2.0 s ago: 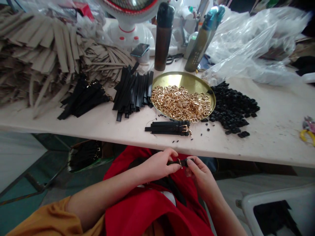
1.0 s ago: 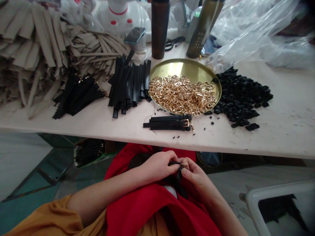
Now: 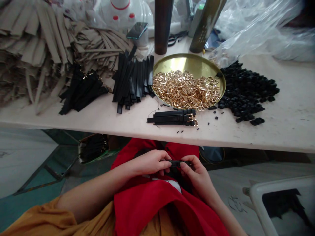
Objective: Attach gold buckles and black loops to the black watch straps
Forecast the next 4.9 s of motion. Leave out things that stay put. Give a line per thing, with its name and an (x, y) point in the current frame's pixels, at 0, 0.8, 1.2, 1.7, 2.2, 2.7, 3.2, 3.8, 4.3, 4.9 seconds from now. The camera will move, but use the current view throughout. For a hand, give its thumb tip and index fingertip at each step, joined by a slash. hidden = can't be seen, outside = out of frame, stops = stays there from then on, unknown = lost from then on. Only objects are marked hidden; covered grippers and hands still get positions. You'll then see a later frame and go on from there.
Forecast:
black watch strap with gold buckle: (176, 164) (176, 171) (175, 173) (175, 176) (170, 167) (171, 171) stops
left hand: (174, 166)/(173, 166) (172, 173)/(172, 174) (170, 173)/(170, 173) (169, 175)/(167, 178) (166, 172)/(165, 167) (165, 176)/(163, 176) (168, 172)/(162, 179) (168, 174)/(164, 181) (168, 175)/(164, 182) (171, 176)/(166, 180)
right hand: (181, 163)/(183, 162) (177, 173)/(175, 170) (174, 177)/(172, 171) (173, 179)/(171, 174) (177, 168)/(178, 168) (175, 169)/(174, 167) (174, 169)/(174, 171) (174, 169)/(173, 170) (175, 173)/(173, 175) (176, 170)/(175, 172)

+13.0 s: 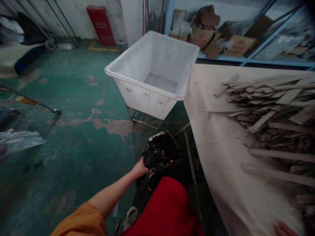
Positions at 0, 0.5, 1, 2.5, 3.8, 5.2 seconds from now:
bunch of buckled black straps: (154, 156) hidden hidden (170, 150) (169, 151) (168, 154)

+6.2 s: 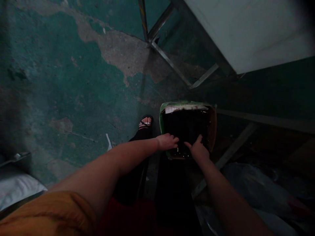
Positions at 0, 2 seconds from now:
left hand: (173, 145)/(174, 146) (169, 164)/(168, 160)
right hand: (185, 142)/(201, 135) (194, 138)/(207, 131)

